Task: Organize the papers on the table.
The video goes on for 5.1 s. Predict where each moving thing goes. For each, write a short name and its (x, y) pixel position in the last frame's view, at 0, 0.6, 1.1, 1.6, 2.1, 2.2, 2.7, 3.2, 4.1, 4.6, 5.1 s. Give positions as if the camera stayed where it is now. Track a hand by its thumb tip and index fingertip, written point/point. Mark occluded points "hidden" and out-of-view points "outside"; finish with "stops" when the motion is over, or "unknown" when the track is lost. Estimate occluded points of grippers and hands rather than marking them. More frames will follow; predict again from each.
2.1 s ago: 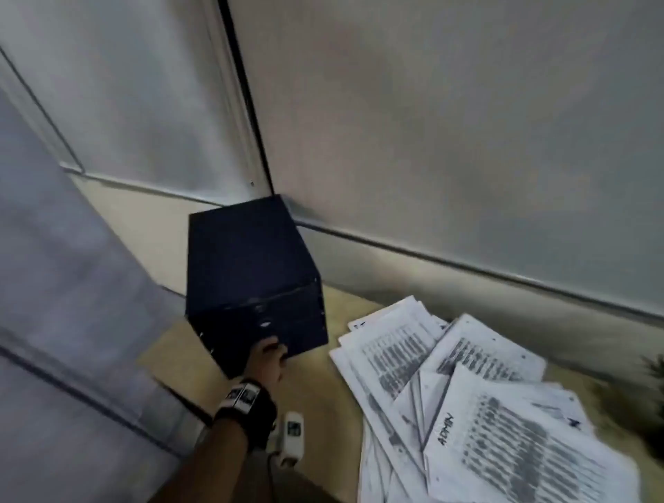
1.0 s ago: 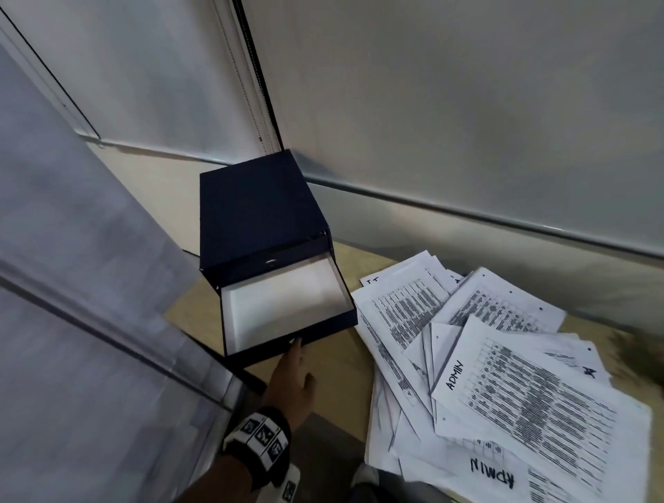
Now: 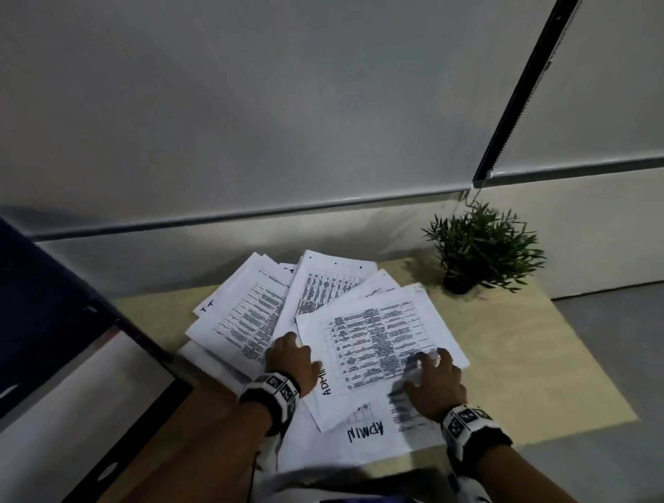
stack of printed papers: (348, 347) (348, 350) (357, 350) (366, 351) (364, 359) (366, 360) (367, 345) (343, 294) (393, 342) (387, 356) (374, 360)
left hand: (320, 363)/(303, 354) (336, 350)/(314, 325) (345, 347)/(341, 332) (291, 342)/(250, 336) (305, 359)/(268, 327) (311, 356)/(267, 334) (275, 299)/(274, 287) (281, 265)/(278, 268) (276, 348)/(234, 341) (300, 363)/(267, 329) (313, 363)/(302, 333)
right hand: (402, 384)/(416, 360) (395, 380)/(403, 364) (394, 374)/(412, 346) (435, 368)/(444, 378) (434, 384)/(431, 395) (431, 383)/(428, 392) (430, 376)/(426, 382) (399, 320)/(396, 324) (444, 366)/(448, 372) (443, 378)/(441, 377) (426, 380)/(424, 380)

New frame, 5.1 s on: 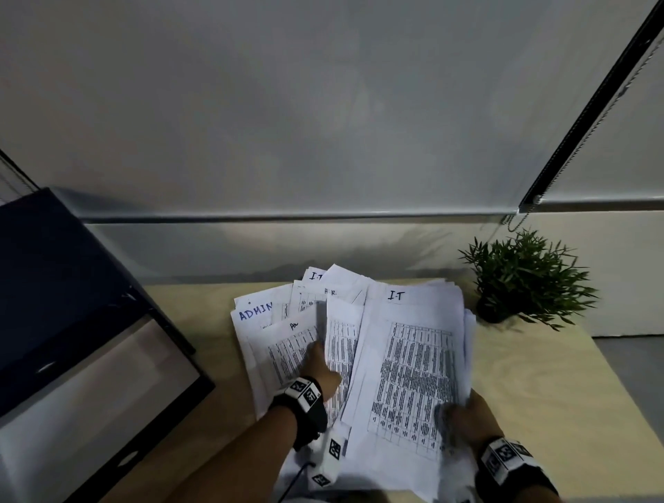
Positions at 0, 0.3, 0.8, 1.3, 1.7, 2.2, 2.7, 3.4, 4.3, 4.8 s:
stack of printed papers: (399, 384) (402, 372) (377, 337) (419, 384) (411, 387) (417, 385) (405, 364) (372, 343) (374, 347) (384, 271)
left hand: (332, 375)/(324, 343) (302, 322)/(303, 302) (342, 322)/(331, 302) (312, 352)/(269, 337) (337, 373)/(317, 336) (342, 351)/(311, 323) (314, 292)/(319, 277) (310, 327)/(306, 304) (339, 352)/(330, 322) (344, 296)/(327, 287)
right hand: (450, 411)/(448, 411) (456, 407)/(453, 404) (427, 367)/(420, 361) (469, 419)/(478, 415) (464, 419)/(469, 416) (465, 427)/(473, 424) (467, 419)/(468, 411) (429, 358)/(424, 333) (435, 375)/(423, 351) (443, 330)/(440, 312)

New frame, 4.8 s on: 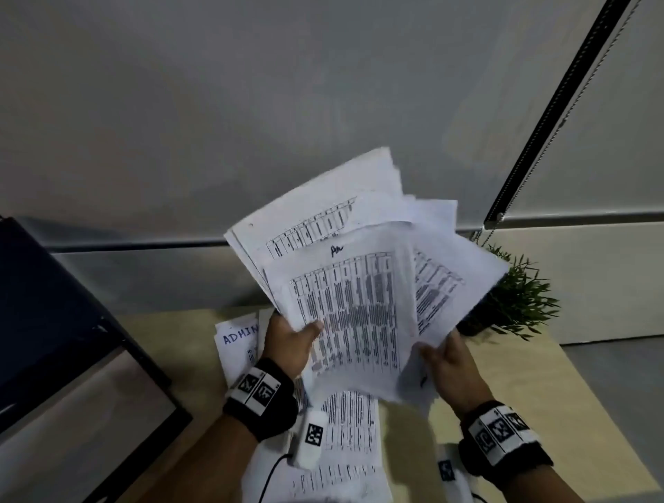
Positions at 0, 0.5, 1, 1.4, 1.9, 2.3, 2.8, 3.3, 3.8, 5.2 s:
stack of printed papers: (361, 290) (387, 331) (408, 400) (394, 405) (368, 358) (382, 393) (384, 405) (385, 398) (368, 360) (388, 362)
left hand: (323, 317)/(306, 309) (337, 333)/(334, 317) (286, 391)/(247, 380) (297, 384)/(305, 353) (316, 335)/(315, 319) (343, 382)/(331, 352) (290, 394)/(266, 370) (243, 308)/(247, 290) (309, 341)/(304, 327) (293, 270)/(286, 259)
right hand: (420, 346)/(417, 328) (415, 348)/(416, 335) (462, 413)/(468, 418) (441, 419)/(441, 423) (423, 380)/(419, 375) (420, 403)/(421, 385) (431, 418)/(440, 397) (438, 414)/(440, 388) (407, 364)/(404, 341) (433, 393)/(428, 380)

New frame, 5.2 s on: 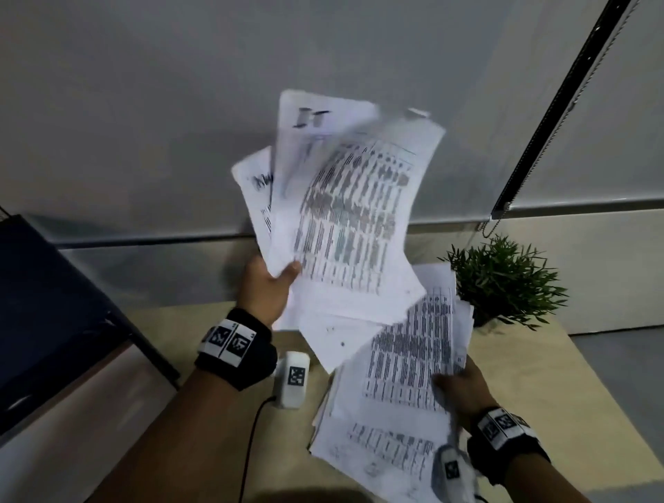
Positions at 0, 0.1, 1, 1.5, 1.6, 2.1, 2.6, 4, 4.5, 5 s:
stack of printed papers: (394, 353) (374, 318) (370, 290) (358, 308) (358, 306) (356, 310) (357, 303) (356, 310) (357, 307) (361, 312)
left hand: (297, 263)/(290, 251) (309, 297)/(300, 284) (314, 318)/(303, 292) (313, 317)/(299, 295) (313, 297)/(302, 283) (299, 325)/(291, 279) (317, 296)/(304, 274) (304, 251)/(300, 242) (298, 258)/(295, 244) (313, 307)/(309, 267)
right hand: (439, 384)/(434, 371) (430, 364)/(424, 350) (404, 316)/(401, 307) (401, 321)/(411, 301) (403, 313)/(412, 292) (405, 335)/(416, 297) (397, 314)/(412, 278) (421, 258)/(417, 264) (417, 262)/(424, 259) (412, 317)/(427, 281)

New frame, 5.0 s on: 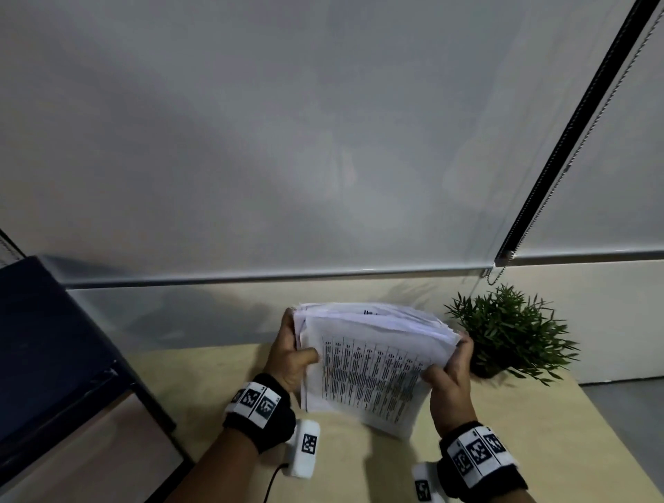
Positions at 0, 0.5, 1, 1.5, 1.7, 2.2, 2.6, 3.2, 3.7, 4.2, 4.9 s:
stack of printed papers: (370, 365) (368, 360) (359, 363) (358, 355) (360, 370) (363, 369) (362, 371) (359, 371) (355, 358) (358, 366) (362, 365)
left hand: (321, 359)/(318, 316) (324, 323)/(325, 312) (315, 360)/(307, 329) (320, 334)/(314, 318) (327, 338)/(303, 313) (317, 315)/(317, 312) (321, 312)/(323, 325) (319, 327)/(315, 305) (311, 353)/(299, 327) (317, 341)/(297, 314) (310, 309)/(316, 314)
right hand: (423, 372)/(437, 334) (416, 345)/(421, 328) (406, 370)/(414, 343) (402, 354)/(410, 331) (399, 356)/(418, 334) (418, 329)/(417, 330) (401, 342)/(408, 342) (414, 340)/(426, 315) (403, 373)/(402, 341) (400, 359)/(421, 334) (409, 336)/(422, 319)

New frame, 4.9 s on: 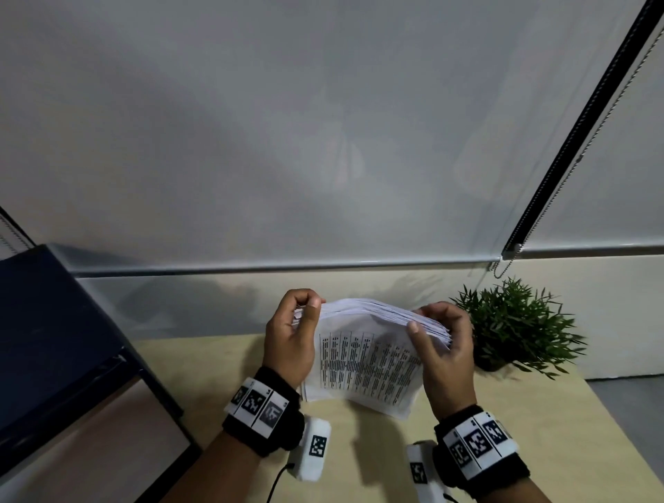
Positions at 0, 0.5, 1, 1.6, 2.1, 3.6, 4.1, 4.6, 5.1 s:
stack of printed papers: (366, 355) (362, 359) (359, 345) (358, 371) (356, 376) (351, 343) (351, 358) (352, 355) (357, 357)
left hand: (314, 298)/(320, 303) (349, 326)/(360, 296) (276, 325)/(275, 304) (287, 366)/(284, 354) (288, 352)/(290, 354) (318, 321)/(304, 301) (317, 314)/(301, 305) (321, 314)/(307, 299) (313, 324)/(310, 313)
right hand: (413, 327)/(426, 310) (384, 322)/(368, 300) (441, 347)/(443, 315) (419, 374)/(422, 363) (433, 356)/(436, 363) (388, 323)/(396, 307) (399, 321)/(410, 305) (395, 318)/(408, 310) (403, 308)/(416, 303)

